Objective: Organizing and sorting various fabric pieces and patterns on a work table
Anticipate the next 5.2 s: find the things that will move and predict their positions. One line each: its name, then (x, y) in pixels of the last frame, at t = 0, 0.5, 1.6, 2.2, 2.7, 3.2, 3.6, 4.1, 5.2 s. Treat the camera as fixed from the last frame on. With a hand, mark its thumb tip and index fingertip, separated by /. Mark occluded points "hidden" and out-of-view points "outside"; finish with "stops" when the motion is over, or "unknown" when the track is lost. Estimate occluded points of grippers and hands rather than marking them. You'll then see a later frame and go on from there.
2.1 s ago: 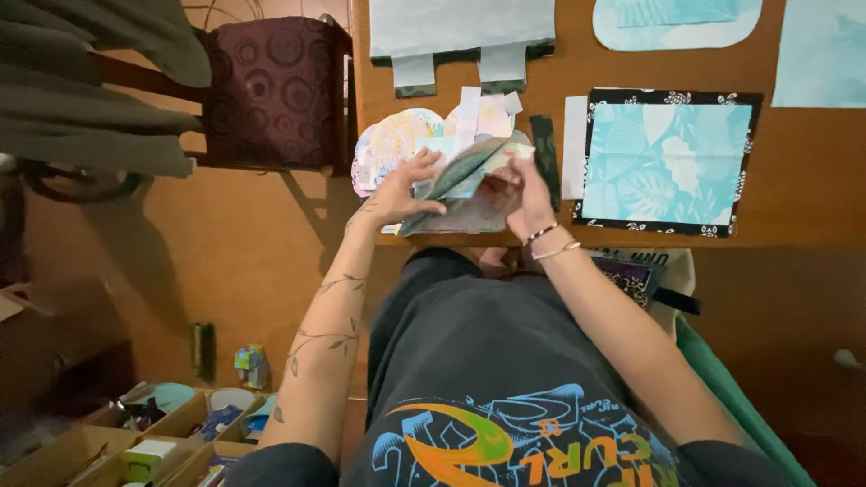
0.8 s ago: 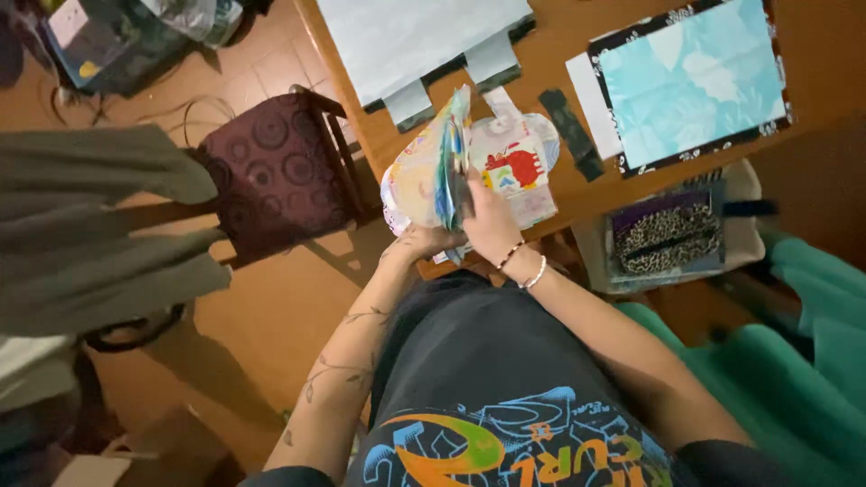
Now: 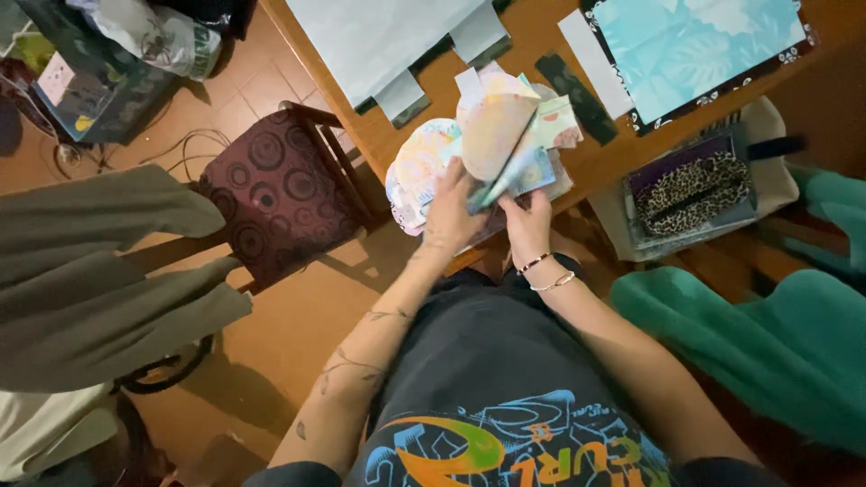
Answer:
stack of pastel oval fabric pieces: (463, 152) (457, 152) (467, 152) (431, 162) stops
large llama-print fabric panels: (530, 156) (522, 159) (703, 40) (502, 114) (494, 99) (496, 106) (504, 103) (492, 110) (496, 99)
left hand: (488, 217)/(480, 176) (474, 195)/(478, 178) (491, 194)/(495, 156) (431, 159)/(423, 148) (550, 134)/(514, 76) (543, 113)/(525, 86) (523, 114)/(531, 98) (543, 120)/(543, 96) (535, 101)/(527, 90)
right hand: (494, 185)/(515, 172) (499, 183)/(530, 174) (682, 74)/(715, 43) (528, 124)/(543, 105) (574, 55)/(560, 43) (570, 59)/(563, 61) (573, 86)/(566, 75) (542, 86)/(547, 77) (535, 98)/(559, 57)

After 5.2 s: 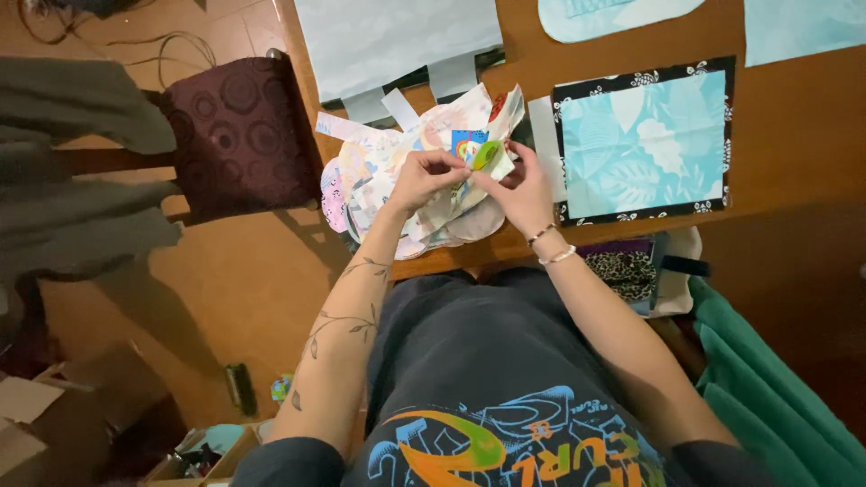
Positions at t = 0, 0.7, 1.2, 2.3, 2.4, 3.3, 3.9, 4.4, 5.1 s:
large llama-print fabric panels: (440, 160) (452, 167) (439, 161) (433, 152) (429, 146) (369, 134) (419, 172) (440, 160) (436, 200)
left hand: (471, 176)/(468, 164) (442, 152)/(438, 146) (471, 173)/(475, 144) (454, 148)/(453, 159) (447, 143)/(445, 157) (309, 130)/(331, 119) (346, 194)/(337, 182) (364, 200)/(360, 192) (411, 221)/(419, 231)
right hand: (471, 174)/(509, 141) (503, 173)/(507, 162) (507, 140)/(510, 128) outside outside (438, 153)/(434, 110) (492, 166)/(498, 148) (519, 164)/(539, 149) (489, 211)/(488, 196)

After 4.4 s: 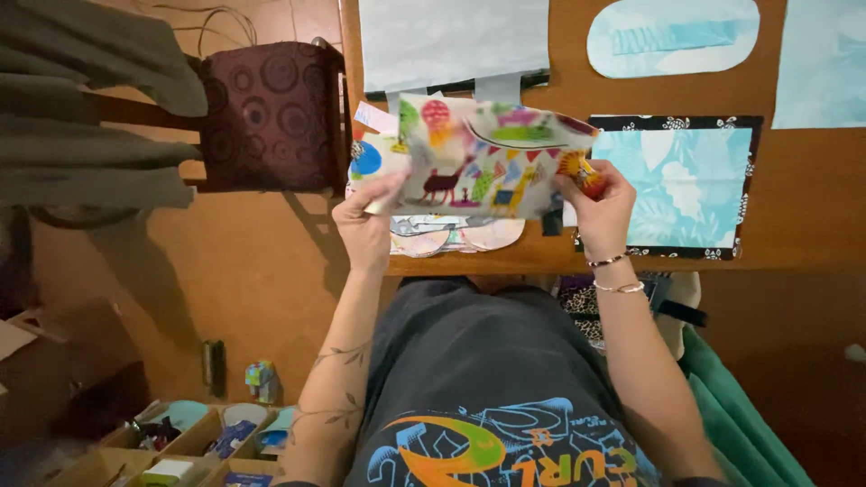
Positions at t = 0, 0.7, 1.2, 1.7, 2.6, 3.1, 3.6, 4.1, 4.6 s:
large llama-print fabric panels: (480, 160) (474, 194) (507, 164) (482, 184) (427, 103) (445, 1) (445, 7) (444, 4) (447, 12)
left hand: (403, 184)/(401, 175) (445, 211)/(453, 221) (425, 144)/(413, 122) (448, 177)/(451, 143) (340, 90)/(344, 97) (362, 4)/outside (354, 19)/(347, 4) outside outside
right hand: (552, 178)/(573, 167) (522, 214)/(527, 197) (616, 155)/(605, 163) (528, 172)/(524, 176) (548, 126)/(518, 34) outside outside outside (501, 10)/outside

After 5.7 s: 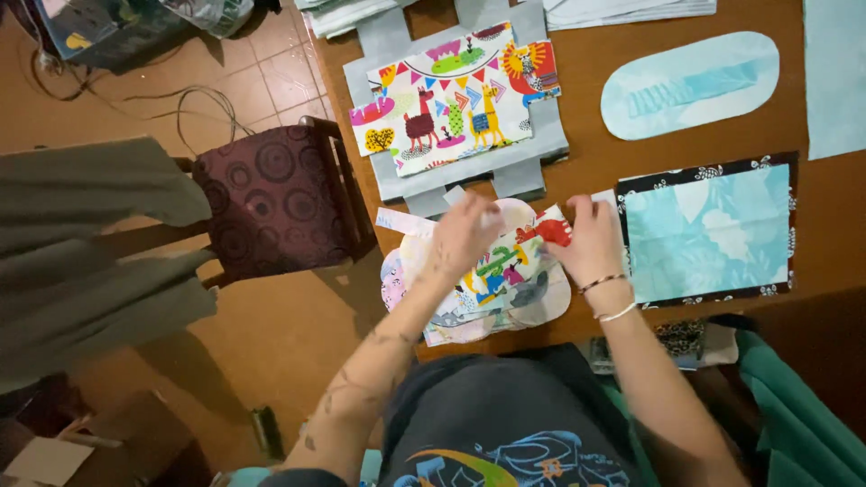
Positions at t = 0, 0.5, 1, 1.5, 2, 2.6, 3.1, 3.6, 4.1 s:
narrow llama and cactus print fabric: (514, 260) (519, 257) (514, 264) (498, 148) (460, 102) (464, 108) stops
white fabric strip: (456, 198) (456, 198) (456, 198) (456, 198) (456, 198) (456, 198) (456, 198) (456, 198) (483, 224)
pale patterned fabric strip: (403, 222) (403, 222) (403, 222) (403, 222) (403, 222) (420, 227) (433, 231) hidden hidden
left hand: (503, 224)/(497, 211) (520, 238)/(515, 224) (507, 251)/(506, 245) (442, 197)/(442, 191) (390, 120)/(369, 104) (429, 196)/(432, 174) (443, 236)/(434, 223) (464, 285)/(456, 275) (490, 282)/(481, 255)
right hand: (547, 246)/(570, 204) (557, 235)/(557, 216) (525, 282)/(533, 218) (562, 115)/(563, 104) (512, 75)/(531, 45) (505, 149)/(503, 129) (499, 266)/(508, 235) (523, 246)/(521, 243) (485, 230)/(491, 220)

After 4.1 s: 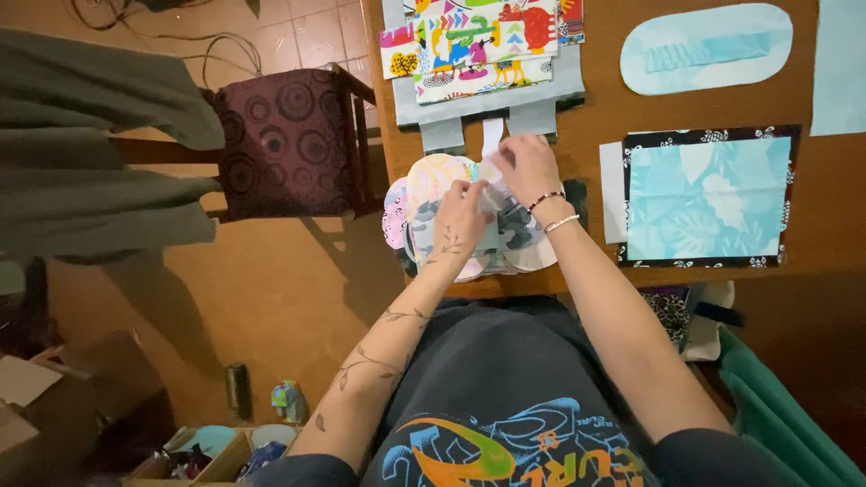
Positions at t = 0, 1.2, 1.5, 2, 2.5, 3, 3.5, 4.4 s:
stack of pastel oval fabric pieces: (482, 219) (487, 209) (490, 210) (489, 214) (490, 211) (482, 212) (468, 195) (470, 187)
turquoise leaf-print fabric square stack: (708, 198) (708, 198) (708, 198) (729, 202) (735, 206) stops
left hand: (491, 216)/(485, 186) (513, 252)/(507, 188) (510, 255)/(513, 193) (501, 253)/(512, 189) (490, 236)/(457, 195) (519, 287)/(503, 211) (483, 227)/(471, 221) (474, 208)/(465, 207)
right hand: (493, 158)/(500, 151) (556, 232)/(570, 210) (619, 224)/(645, 207) (654, 237)/(708, 211) (558, 233)/(575, 209) (523, 204)/(541, 194) (530, 180)/(521, 180) (552, 196)/(547, 192)

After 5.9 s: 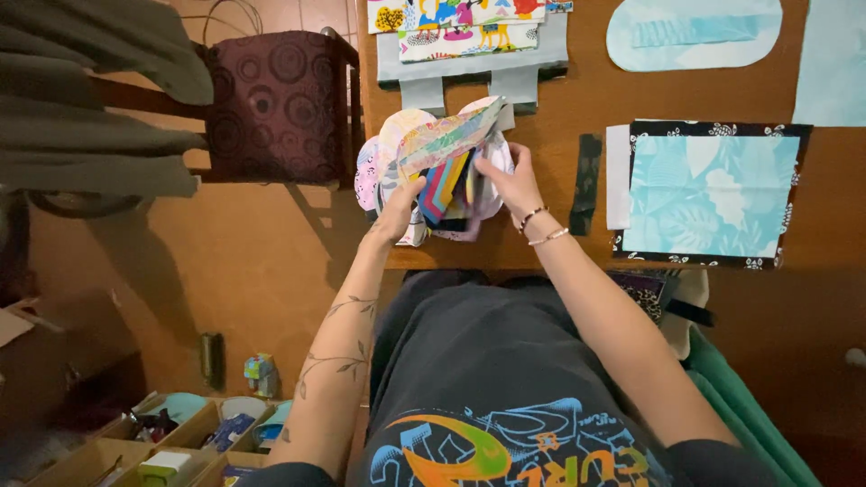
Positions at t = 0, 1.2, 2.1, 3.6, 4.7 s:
stack of pastel oval fabric pieces: (436, 149) (436, 155) (439, 150) (412, 141) (427, 157)
dark camouflage and pink fabric ovals: (440, 214) (440, 214) (449, 219) (457, 197) (573, 170)
left hand: (443, 159)/(431, 166) (453, 172)/(435, 179) (438, 179)/(425, 188) (426, 178)/(385, 165) (438, 194)/(427, 166)
right hand: (473, 162)/(505, 147) (498, 181)/(514, 167) (502, 212)/(505, 209) (470, 201)/(498, 172) (583, 104)/(572, 111)

